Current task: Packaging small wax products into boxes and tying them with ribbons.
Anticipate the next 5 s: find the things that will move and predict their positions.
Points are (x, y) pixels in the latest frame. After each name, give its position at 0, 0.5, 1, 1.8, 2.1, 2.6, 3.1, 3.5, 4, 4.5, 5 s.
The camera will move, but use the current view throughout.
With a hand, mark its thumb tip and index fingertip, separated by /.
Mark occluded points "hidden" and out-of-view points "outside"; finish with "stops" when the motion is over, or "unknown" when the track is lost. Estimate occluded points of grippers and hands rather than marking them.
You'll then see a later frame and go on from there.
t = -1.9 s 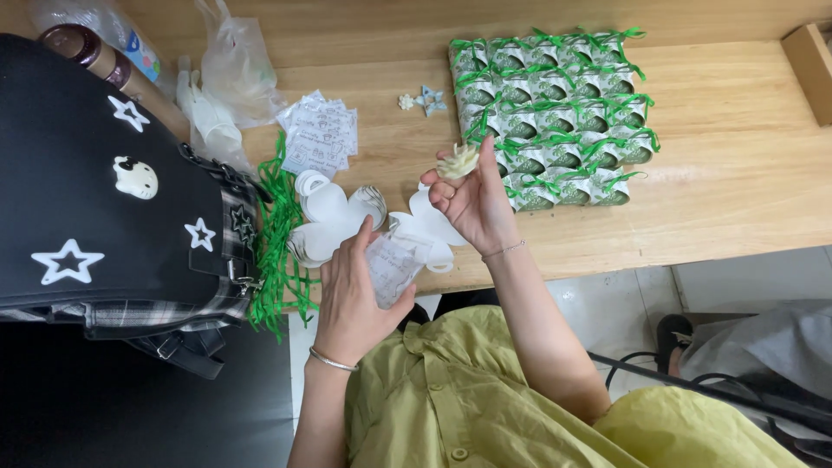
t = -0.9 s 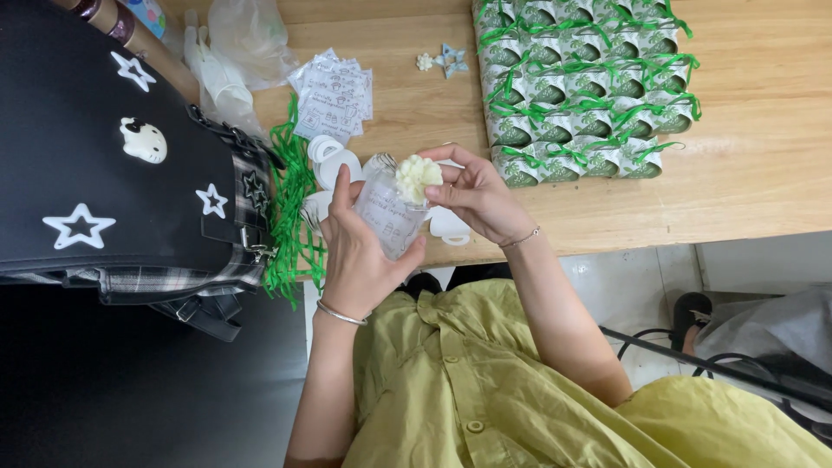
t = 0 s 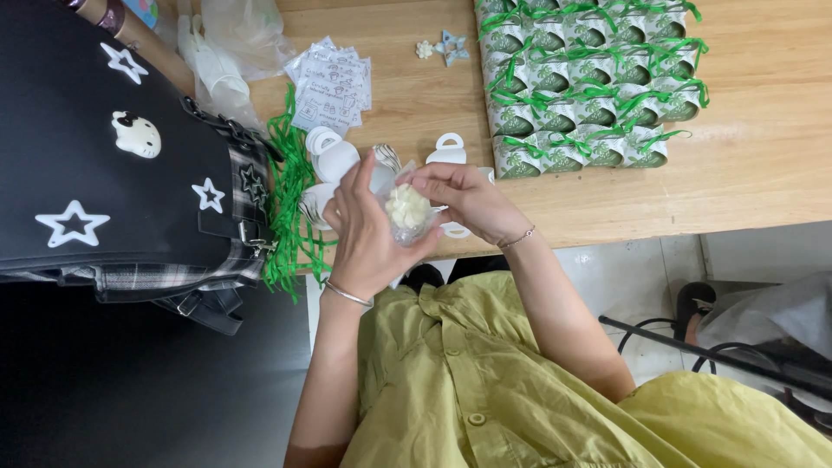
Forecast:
cream wax flower: (407, 207) (401, 183) (392, 200) (427, 208) (423, 196) (442, 204) (441, 201) (449, 197) (445, 193) (451, 213) (445, 179)
small printed plastic pouch: (404, 211) (387, 204) (401, 201) (440, 190) (433, 178) (448, 186) (444, 181) (450, 179) (445, 185) (449, 207) (451, 176)
left hand: (438, 231)/(364, 152) (387, 209)/(345, 176) (416, 204)/(368, 164) (414, 178)/(412, 186) (397, 165)/(401, 171) (425, 185)/(372, 139) (450, 208)/(436, 159) (455, 225)/(435, 157) (444, 212)/(435, 169) (447, 216)/(439, 202) (446, 193)/(423, 179)
right hand: (420, 185)/(402, 185) (420, 188)/(411, 172) (429, 186)/(420, 185) (456, 188)/(480, 143) (466, 172)/(496, 106) (476, 161)/(472, 163) (474, 162)/(467, 163) (478, 157)/(470, 162) (489, 159)/(478, 164) (471, 174)/(486, 182) (472, 192)/(458, 172)

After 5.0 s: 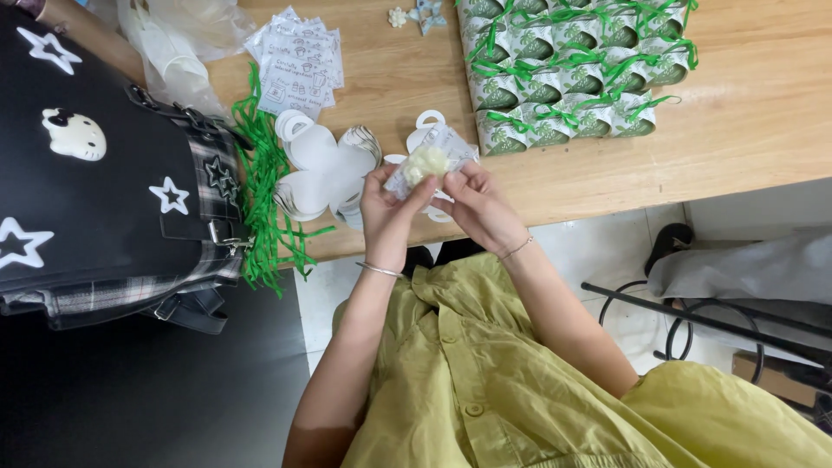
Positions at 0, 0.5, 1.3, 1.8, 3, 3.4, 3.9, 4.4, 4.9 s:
cream wax flower: (425, 165) (452, 171) (446, 176) (446, 176) hidden hidden hidden hidden hidden
small printed plastic pouch: (432, 162) (456, 169) (444, 172) (445, 170) hidden hidden hidden hidden hidden
green and white folding paper box: (434, 165) (434, 165) (445, 172) (449, 171) (428, 185) (433, 186) (442, 190) stops
left hand: (427, 180)/(403, 166) (423, 172)/(404, 146) (445, 180)/(426, 133) (445, 179)/(426, 139) (410, 197)/(399, 175) (438, 198)/(427, 181) (436, 192)/(430, 186) stops
right hand: (454, 179)/(438, 157) (460, 166)/(462, 172) (460, 179)/(466, 158) (457, 194)/(459, 190) (445, 178)/(447, 164) (445, 184)/(445, 168) (448, 197)/(438, 178) (458, 185)/(453, 173) (457, 193)/(448, 169)

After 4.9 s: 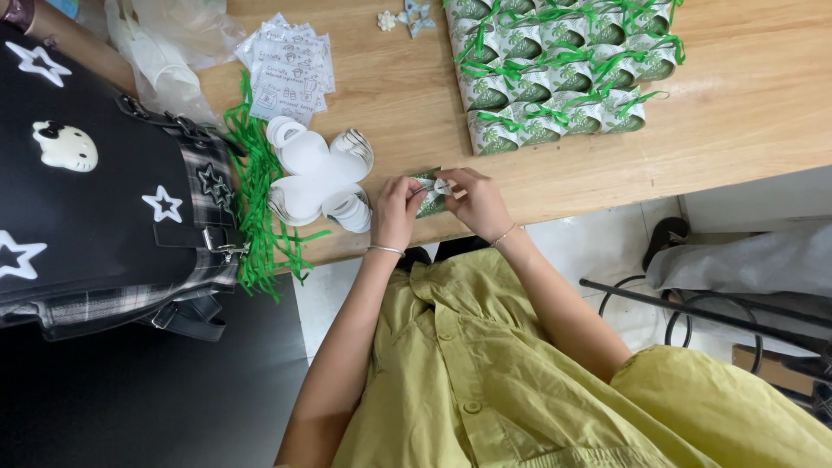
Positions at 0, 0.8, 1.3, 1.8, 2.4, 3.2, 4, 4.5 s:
green and white folding paper box: (430, 191) (414, 196) (407, 195) (403, 188) (403, 195) (413, 190) (435, 200) (437, 190)
green ribbon: hidden hidden hidden (256, 96) (239, 95) (461, 187) (436, 191) (434, 185)
left hand: (425, 193)/(417, 189) (424, 203)/(411, 188) (316, 164)/(305, 153) (244, 106)/(250, 110) (249, 107)/(249, 108) (455, 212)/(452, 210) (432, 192)/(432, 187) (430, 192)/(432, 182)
right hand: (449, 197)/(439, 173) (419, 203)/(415, 193) (415, 197)/(413, 194) (413, 189)/(407, 186) (414, 195)/(408, 193) (471, 158)/(462, 156) (441, 192)/(445, 191) (441, 187)/(438, 186)

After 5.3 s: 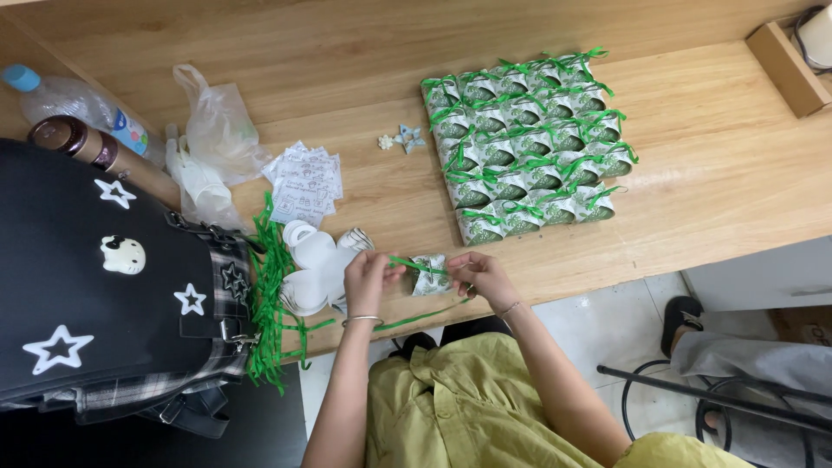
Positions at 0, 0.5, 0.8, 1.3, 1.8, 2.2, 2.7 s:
green ribbon: (426, 268) (430, 267) (431, 266) (433, 260) (424, 253) (423, 239) (437, 239)
left hand: (386, 256)/(387, 261) (392, 243)/(395, 233) (415, 250)/(410, 232) (423, 252)/(424, 246) (418, 226)/(420, 226) (430, 228)/(426, 217) (436, 241)/(418, 236)
right hand: (456, 272)/(452, 265) (485, 243)/(466, 239) (465, 261)/(454, 243) (453, 245)/(444, 253) (449, 229)/(435, 233) (437, 228)/(433, 233) (435, 250)/(429, 235)

